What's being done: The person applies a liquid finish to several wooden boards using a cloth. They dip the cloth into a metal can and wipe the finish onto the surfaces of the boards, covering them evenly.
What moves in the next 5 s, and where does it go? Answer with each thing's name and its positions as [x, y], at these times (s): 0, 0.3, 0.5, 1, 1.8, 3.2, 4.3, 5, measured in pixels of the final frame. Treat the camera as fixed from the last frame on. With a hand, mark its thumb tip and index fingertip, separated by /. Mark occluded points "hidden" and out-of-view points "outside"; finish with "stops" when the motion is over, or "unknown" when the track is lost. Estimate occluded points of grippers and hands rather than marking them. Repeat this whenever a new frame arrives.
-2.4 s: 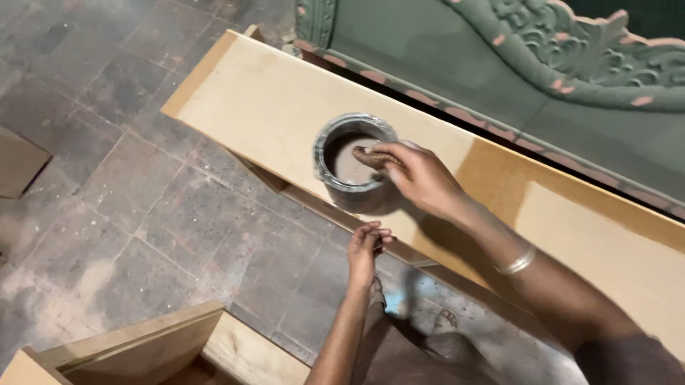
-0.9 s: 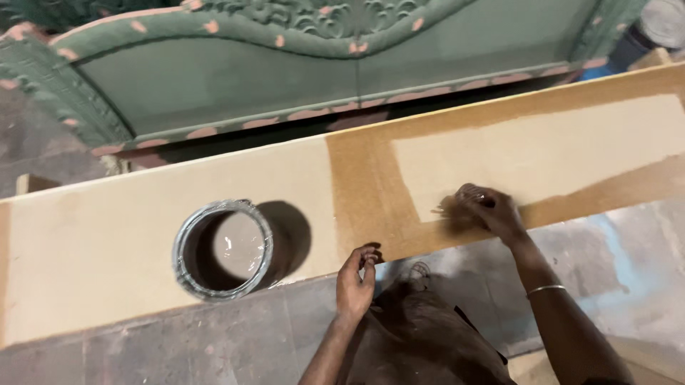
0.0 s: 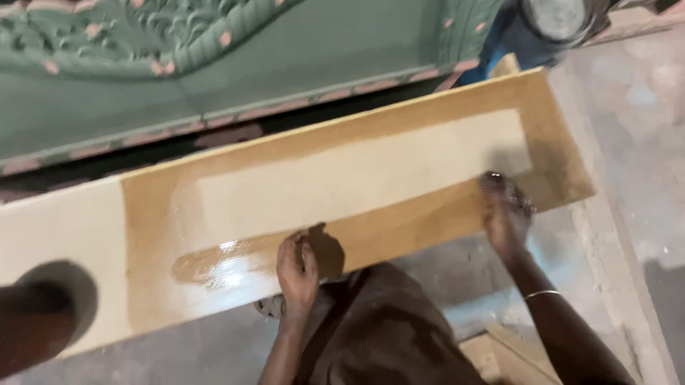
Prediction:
brown finish-soaked cloth: [499, 187] [573, 151] [456, 176] [164, 250] [510, 127] [497, 104] [440, 90] [579, 182]
left hand: [304, 248]/[302, 236] [335, 229]/[332, 218] [289, 242]/[285, 230] [144, 307]/[138, 296] [331, 215]/[315, 188] [313, 211]/[296, 189] [317, 193]/[303, 171] [380, 208]/[375, 186]
right hand: [491, 209]/[489, 179] [552, 170]/[553, 150] [454, 207]/[443, 184] [176, 268]/[155, 256] [505, 137]/[503, 120] [484, 124]/[479, 93] [439, 114]/[430, 82] [566, 208]/[566, 179]

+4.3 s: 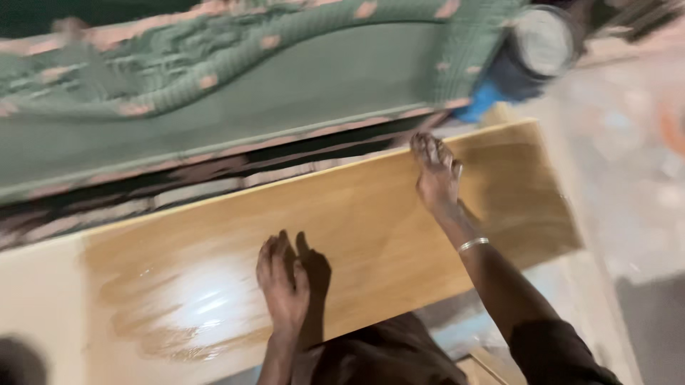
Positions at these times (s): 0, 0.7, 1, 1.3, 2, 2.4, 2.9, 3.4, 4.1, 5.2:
brown finish-soaked cloth: [428, 148] [565, 244] [420, 285] [217, 376] [111, 369] [345, 307] [237, 299] outside outside [233, 276]
open metal can: outside outside outside outside outside outside outside outside [17, 381] [90, 340]
left hand: [298, 263]/[284, 239] [366, 276]/[361, 253] [288, 317]/[280, 297] outside outside outside/[80, 384] outside outside outside [151, 282]/[151, 246]
right hand: [427, 171]/[418, 139] [552, 270]/[552, 240] [428, 308]/[409, 291] outside [137, 372]/outside [352, 322]/[338, 304] [246, 325]/[222, 307] outside outside [246, 281]/[238, 260]

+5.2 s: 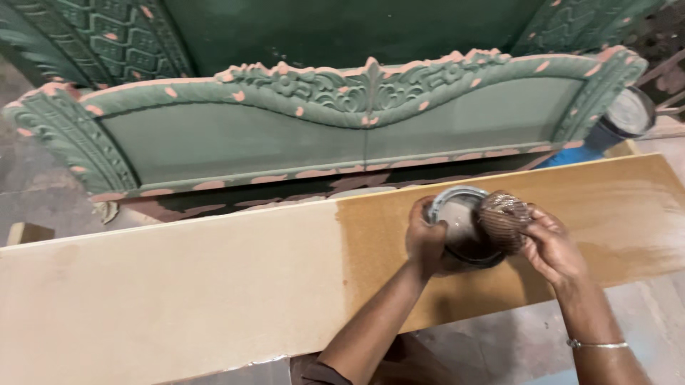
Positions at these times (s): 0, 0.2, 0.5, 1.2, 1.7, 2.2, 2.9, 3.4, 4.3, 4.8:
brown finish-soaked cloth: [503, 220] [464, 217] [290, 237] [225, 226] [274, 221] [259, 222] [301, 212] [16, 250] outside outside
open metal can: [467, 229] [452, 232] [457, 236] stops
left hand: [442, 220]/[432, 198] [396, 212]/[396, 204] [248, 251]/[248, 239] [178, 260]/[183, 245] [198, 259]/[191, 240] [202, 260]/[190, 241] [197, 264]/[188, 243] outside outside outside
right hand: [520, 222]/[511, 207] [477, 228]/[469, 209] [292, 234]/[293, 223] [230, 235]/[218, 222] [280, 219]/[274, 213] [252, 225]/[248, 216] [290, 221]/[286, 207] [10, 267]/[1, 255] outside [18, 315]/outside

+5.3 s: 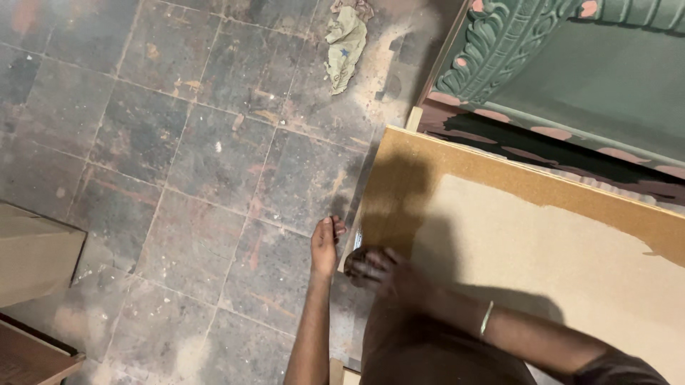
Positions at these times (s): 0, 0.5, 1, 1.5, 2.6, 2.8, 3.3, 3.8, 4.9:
brown finish-soaked cloth: [364, 265] [360, 230] [554, 338] [676, 367] outside outside [371, 236] outside outside
left hand: [326, 219]/[338, 218] [309, 243]/[322, 240] [444, 301]/[441, 287] [481, 331]/[480, 316] [506, 307]/[498, 284] [470, 302]/[463, 283] [374, 301]/[357, 285] [582, 288]/[589, 263] outside
right hand: [381, 265]/[368, 244] [368, 247]/[348, 234] [551, 375]/[545, 346] outside/[672, 361] outside [665, 341]/[682, 314] [367, 256]/[357, 231] outside outside

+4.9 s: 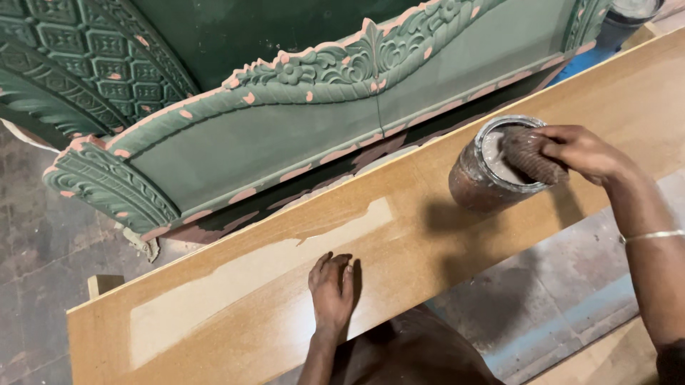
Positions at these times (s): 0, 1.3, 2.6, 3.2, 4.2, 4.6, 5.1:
brown finish-soaked cloth: [532, 155] [134, 354] [112, 346] [332, 216] outside [80, 330] outside
left hand: [348, 270]/[348, 260] outside outside [202, 332]/[194, 320] outside outside outside
right hand: [544, 150]/[531, 145] [144, 382]/[122, 366] [121, 364]/[93, 358] [340, 229]/[325, 215] outside [97, 339]/[70, 340] outside

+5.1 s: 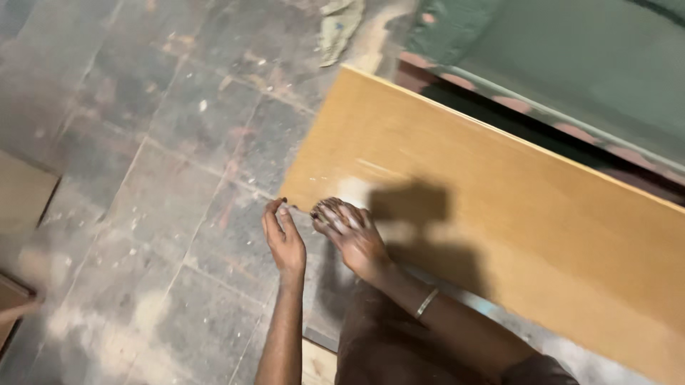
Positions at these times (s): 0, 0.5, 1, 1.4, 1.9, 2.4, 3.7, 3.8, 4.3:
brown finish-soaked cloth: [330, 212] [673, 365] [460, 249] [311, 178] [681, 321] [432, 190] [467, 155] [407, 125] [523, 139]
left hand: [283, 209]/[280, 199] [468, 290]/[468, 270] [349, 247]/[341, 231] [310, 228]/[297, 211] [465, 255]/[461, 231] [371, 217]/[370, 199] [412, 193]/[409, 174] [382, 185]/[375, 166] [436, 180]/[438, 166]
right hand: [335, 233]/[316, 216] outside/[672, 358] [453, 268]/[448, 242] [316, 203]/[301, 183] [656, 333]/[673, 308] [426, 213]/[428, 191] [463, 183]/[458, 157] [403, 153]/[395, 128] [510, 159]/[511, 130]

